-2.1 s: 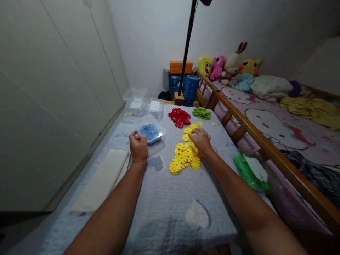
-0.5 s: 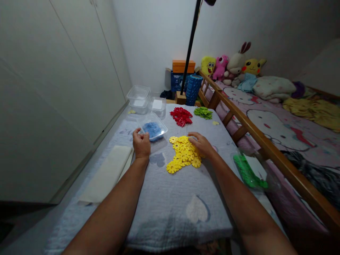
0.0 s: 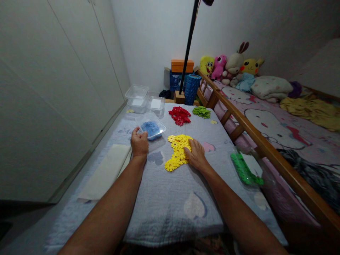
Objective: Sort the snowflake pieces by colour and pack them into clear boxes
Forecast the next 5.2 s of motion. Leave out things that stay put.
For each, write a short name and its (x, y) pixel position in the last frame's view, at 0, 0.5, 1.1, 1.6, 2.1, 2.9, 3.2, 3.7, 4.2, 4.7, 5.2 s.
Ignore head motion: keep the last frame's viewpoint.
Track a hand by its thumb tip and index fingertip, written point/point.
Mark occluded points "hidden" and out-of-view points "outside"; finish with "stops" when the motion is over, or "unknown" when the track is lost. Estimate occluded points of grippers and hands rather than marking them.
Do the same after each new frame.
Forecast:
clear box of blue snowflake pieces: (151, 129) (151, 129) (156, 130) (157, 129) (164, 124) (211, 132) (209, 132) (211, 132) (226, 133) (230, 135) (230, 136)
left hand: (146, 132)/(140, 128) (146, 132)/(140, 128) (149, 134)/(146, 129) (152, 134)/(149, 129) (158, 132)/(155, 126) (162, 138)/(160, 134) (162, 139)/(161, 134) stops
right hand: (186, 148)/(188, 141) (178, 161)/(181, 144) (183, 140)/(181, 137) (168, 132)/(168, 131) (177, 128)/(177, 127) (222, 134)/(222, 131) (211, 131)/(211, 131) (211, 134)/(211, 133) (222, 137)/(222, 135) (227, 140)/(227, 138) (228, 142)/(228, 140)

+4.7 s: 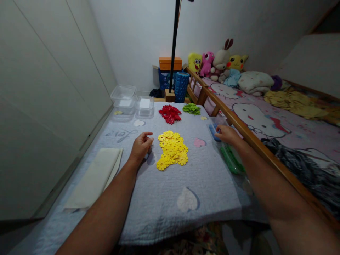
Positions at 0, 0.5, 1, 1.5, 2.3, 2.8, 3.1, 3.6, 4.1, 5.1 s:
clear plastic box: (145, 108) (145, 108) (145, 108) (145, 108) (145, 108) (145, 108) (145, 108) (145, 106) (145, 124) (146, 138)
clear lid with white label: (144, 103) (144, 103) (144, 103) (144, 103) (144, 103) (144, 103) (144, 103) (145, 103) (144, 121) (146, 134)
left hand: (154, 139)/(153, 135) (154, 140)/(153, 136) (154, 140)/(153, 136) (154, 140)/(153, 136) (153, 140)/(153, 136) (153, 127)/(152, 123) (152, 116)/(149, 109) (151, 114)/(146, 109) (148, 137)/(144, 131) (155, 150)/(150, 144)
right hand: (216, 135)/(216, 133) (217, 136)/(217, 135) (218, 138)/(218, 136) (194, 135)/(195, 130) (182, 139)/(181, 139) (182, 138)/(181, 140) (181, 139)/(181, 140) (181, 138)/(181, 140) (181, 138)/(181, 140) (174, 139)/(173, 137)

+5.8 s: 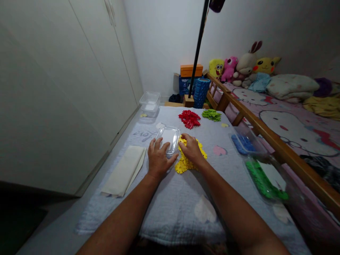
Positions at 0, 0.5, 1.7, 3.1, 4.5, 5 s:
clear lid with white label: (168, 137) (168, 139) (166, 137) (144, 133) (150, 130) (148, 131)
left hand: (175, 154)/(169, 145) (175, 154)/(171, 146) (176, 153)/(169, 143) (141, 140)/(147, 143) (159, 143)/(154, 137) (154, 149)/(157, 139)
right hand: (180, 142)/(180, 136) (178, 135)/(180, 131) (178, 139)/(178, 127) (179, 141)/(178, 133) (181, 141)/(180, 136) (183, 142)/(179, 138)

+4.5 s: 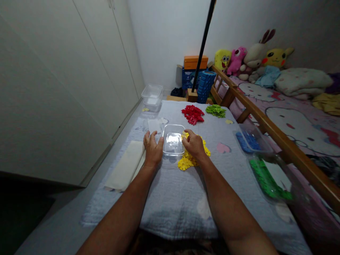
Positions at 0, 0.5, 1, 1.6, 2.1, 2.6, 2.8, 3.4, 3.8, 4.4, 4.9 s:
pile of yellow snowflake pieces: (191, 156) (191, 156) (191, 156) (191, 156) (191, 156) (202, 152) (203, 151) (204, 151) (202, 155) stops
yellow snowflake piece: hidden hidden hidden hidden hidden hidden hidden hidden (197, 149) (182, 153) (173, 153)
left hand: (161, 139)/(157, 133) (157, 144)/(159, 135) (154, 132)/(157, 131) (158, 132)/(162, 135) (159, 135)/(160, 135) (162, 138)/(161, 137) (165, 140)/(164, 138) (167, 141)/(166, 139) (160, 142)/(163, 138) (162, 143)/(164, 140) (159, 140)/(164, 138)
right hand: (184, 138)/(184, 132) (187, 138)/(182, 134) (186, 142)/(183, 141) (190, 144)/(187, 138) (188, 150)/(184, 145) (181, 168)/(179, 159) (184, 166)/(183, 160) (190, 155)/(189, 152) (196, 148)/(197, 151) (185, 152)/(183, 153) (189, 148)/(186, 148)

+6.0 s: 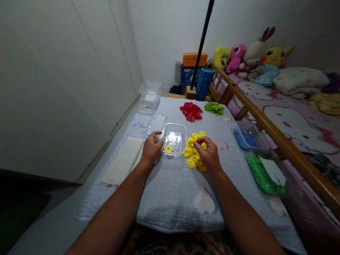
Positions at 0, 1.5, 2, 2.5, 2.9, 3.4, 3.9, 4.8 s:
yellow snowflake piece: (194, 144) (172, 152) stops
yellow snowflake piece: hidden hidden (189, 147) (194, 141) (179, 148) (177, 152) stops
right hand: (194, 143)/(196, 145) (187, 155)/(187, 149) (192, 149)/(189, 147) (196, 143)/(196, 142) (183, 147)/(181, 147) (192, 144)/(189, 142) (188, 151)/(188, 146) (189, 143)/(189, 145)

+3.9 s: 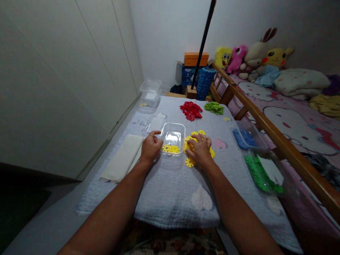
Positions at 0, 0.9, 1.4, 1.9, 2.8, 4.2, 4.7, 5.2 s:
yellow snowflake piece: hidden (185, 143) (178, 147) (175, 147) stops
right hand: (187, 149)/(187, 144) (188, 141)/(188, 143) (183, 145)/(181, 146) (182, 153)/(182, 145) (194, 148)/(194, 142) (186, 141)/(183, 140) (206, 136)/(206, 135) (207, 134)/(206, 134)

